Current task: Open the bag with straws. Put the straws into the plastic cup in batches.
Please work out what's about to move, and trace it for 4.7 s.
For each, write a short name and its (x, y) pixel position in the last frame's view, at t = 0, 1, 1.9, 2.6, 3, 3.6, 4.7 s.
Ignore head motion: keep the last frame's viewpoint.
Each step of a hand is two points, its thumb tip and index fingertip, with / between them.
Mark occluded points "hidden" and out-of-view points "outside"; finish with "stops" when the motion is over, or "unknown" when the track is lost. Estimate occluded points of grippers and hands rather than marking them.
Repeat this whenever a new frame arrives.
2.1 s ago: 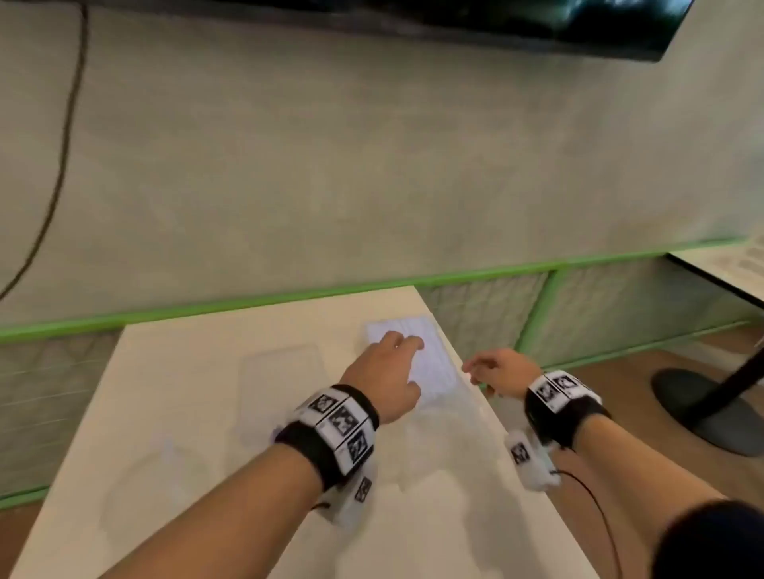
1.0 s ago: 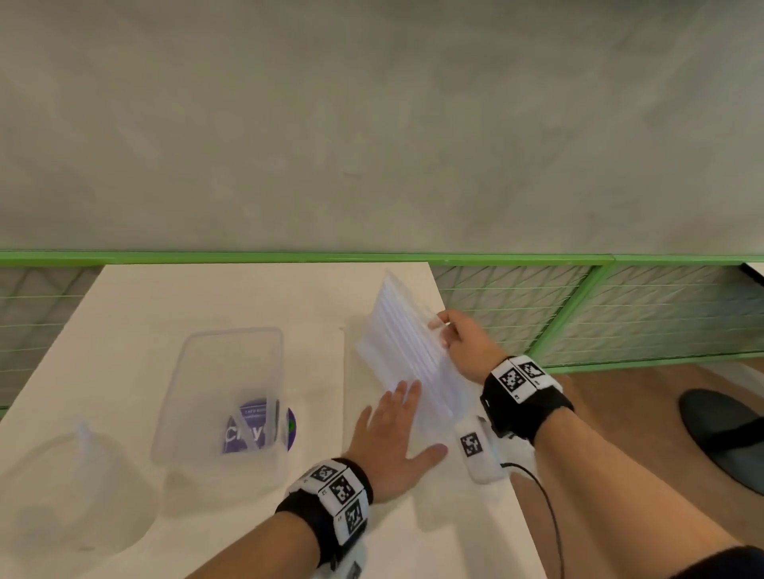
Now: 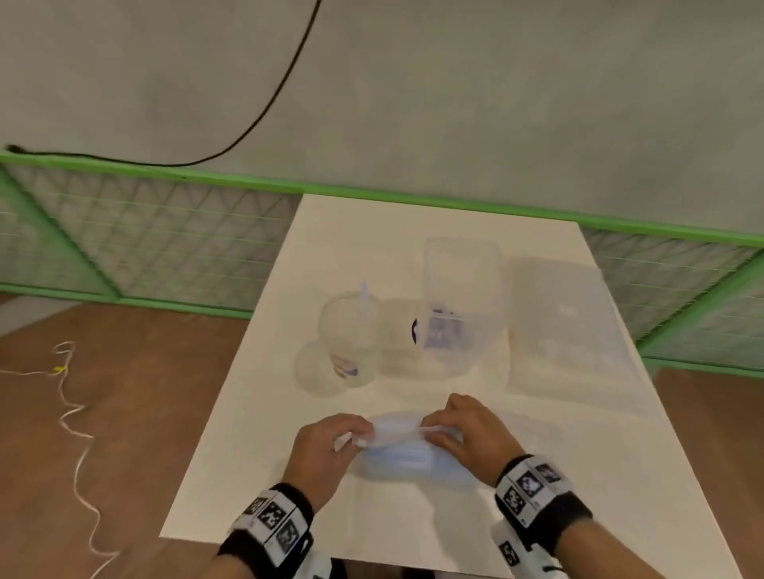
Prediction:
clear plastic bag of straws: (412, 450) (463, 446) (461, 436) (476, 426) (488, 417) (485, 417) (461, 428)
left hand: (363, 440)/(379, 436) (357, 434)/(363, 433) (361, 409)/(365, 412) (409, 436)/(422, 450) (401, 434)/(437, 437) (412, 410)/(428, 391) (361, 435)/(393, 376)
right hand: (423, 434)/(418, 426) (365, 432)/(369, 434) (553, 418)/(551, 410) (543, 431)/(544, 370) (566, 425)/(567, 374) (545, 427)/(536, 373) (559, 446)/(517, 399)

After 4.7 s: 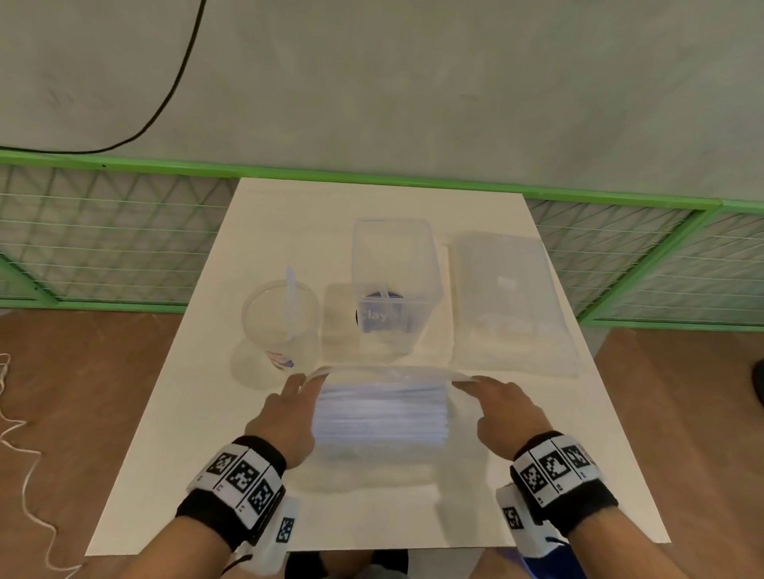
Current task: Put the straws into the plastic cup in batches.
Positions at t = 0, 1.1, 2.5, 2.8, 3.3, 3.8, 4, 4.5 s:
clear plastic bag of straws: (388, 412) (384, 408) (380, 418) (360, 428) (372, 424) (371, 420) (362, 418) (358, 413)
left hand: (296, 429)/(328, 365) (297, 440)/(323, 359) (291, 446)/(307, 363) (298, 457)/(311, 371) (304, 436)/(316, 365) (297, 454)/(303, 369) (291, 455)/(291, 368) (286, 450)/(284, 365)
right hand: (491, 417)/(453, 374) (476, 420)/(453, 359) (347, 463)/(325, 388) (413, 398)/(402, 388) (423, 393)/(434, 380) (353, 486)/(325, 438) (343, 481)/(327, 454) (335, 487)/(334, 459)

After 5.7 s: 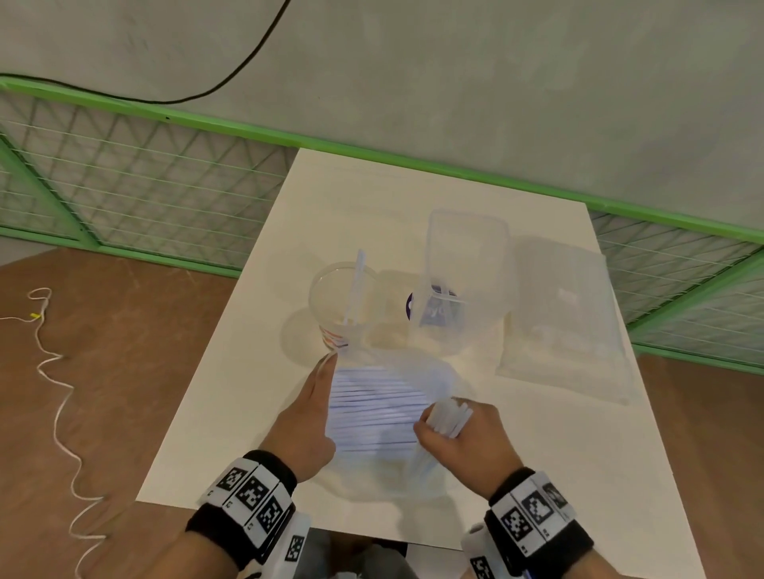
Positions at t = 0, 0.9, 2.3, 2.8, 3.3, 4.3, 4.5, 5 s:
bunch of wrapped straws: (442, 427) (345, 290) stops
bunch of wrapped straws: hidden hidden hidden hidden hidden hidden (396, 423) (424, 382)
left hand: (323, 438)/(332, 350) (317, 441)/(331, 355) (332, 452)/(337, 361) (331, 453)/(336, 362) (330, 452)/(336, 362) (319, 446)/(330, 356) stops
right hand: (420, 426)/(435, 441) (332, 237)/(384, 201) (389, 498)/(385, 483) (383, 489)/(382, 477) (378, 487)/(377, 477) (366, 458)/(368, 435) (384, 429)/(396, 438) (399, 382)/(405, 392)

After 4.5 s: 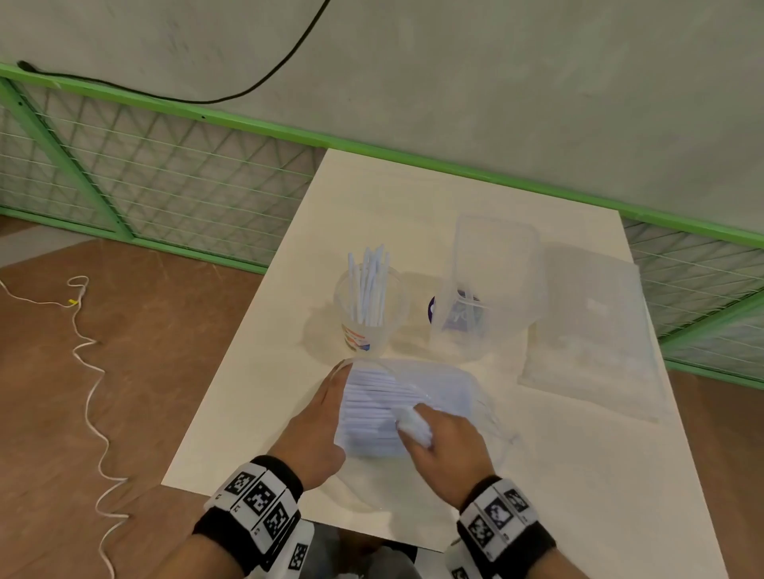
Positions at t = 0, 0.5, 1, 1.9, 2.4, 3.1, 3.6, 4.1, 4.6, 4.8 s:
bunch of wrapped straws: (415, 426) (447, 387) (391, 249) hidden hidden hidden hidden hidden hidden hidden
bunch of wrapped straws: hidden hidden hidden hidden hidden hidden hidden (446, 415) (444, 437) (441, 413)
left hand: (337, 442)/(349, 355) (338, 440)/(349, 353) (338, 442)/(350, 356) (351, 453)/(362, 362) (347, 451)/(358, 363) (344, 453)/(355, 362) (344, 451)/(354, 360) (336, 445)/(350, 356) stops
right hand: (403, 432)/(415, 441) (421, 386)/(427, 396) (361, 252)/(389, 250) (405, 505)/(392, 468) (402, 500)/(396, 481) (399, 496)/(393, 478) (391, 490)/(391, 473) (414, 415)/(416, 435) (418, 440)/(441, 460) (415, 416)/(428, 433)

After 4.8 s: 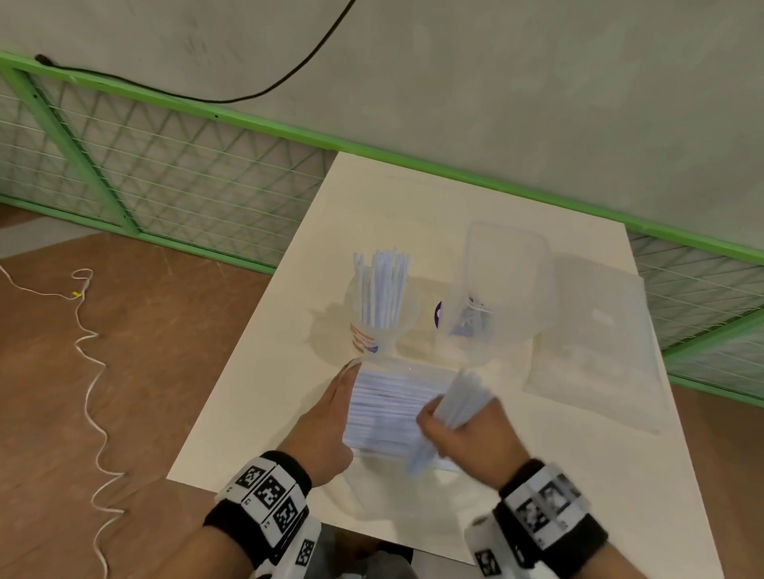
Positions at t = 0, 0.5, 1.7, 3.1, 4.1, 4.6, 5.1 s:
clear plastic bag of straws: (406, 417) (410, 421) (419, 419) (417, 416) (420, 410) (411, 408) (414, 414)
bunch of wrapped straws: (450, 417) (423, 239) hidden hidden hidden hidden hidden
bunch of wrapped straws: hidden hidden hidden hidden (428, 435) (443, 443) (486, 217)
right hand: (424, 419)/(437, 436) (398, 243)/(406, 249) (404, 502)/(395, 467) (394, 491)/(387, 465) (403, 435)/(416, 452) (419, 444)/(438, 466) (451, 214)/(452, 225)

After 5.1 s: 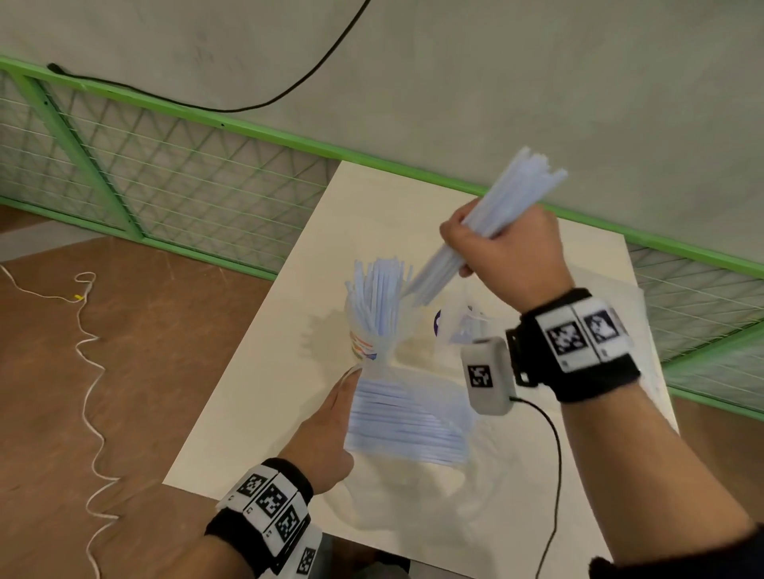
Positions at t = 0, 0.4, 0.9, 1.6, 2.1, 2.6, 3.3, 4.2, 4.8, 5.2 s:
clear plastic bag of straws: (412, 421) (407, 423) (400, 419) (397, 419) (400, 417) (401, 418) (400, 418) (401, 418) (434, 416) (429, 422)
bunch of wrapped straws: (483, 227) (391, 290) hidden hidden hidden hidden hidden hidden hidden hidden
left hand: (343, 449)/(359, 363) (341, 451)/(357, 363) (342, 451)/(357, 363) (337, 450)/(359, 365) (331, 452)/(353, 368) (330, 454)/(353, 369) (330, 453)/(352, 368) (338, 454)/(358, 365) (367, 457)/(382, 366) (359, 467)/(375, 373)
right hand: (450, 223)/(450, 234) (389, 247)/(419, 213) (373, 300)/(412, 240) (331, 310)/(380, 235) (353, 281)/(342, 263) (349, 278)/(350, 249) (351, 275)/(345, 252) (373, 261)/(360, 241) (400, 486)/(392, 443) (397, 478)/(393, 463)

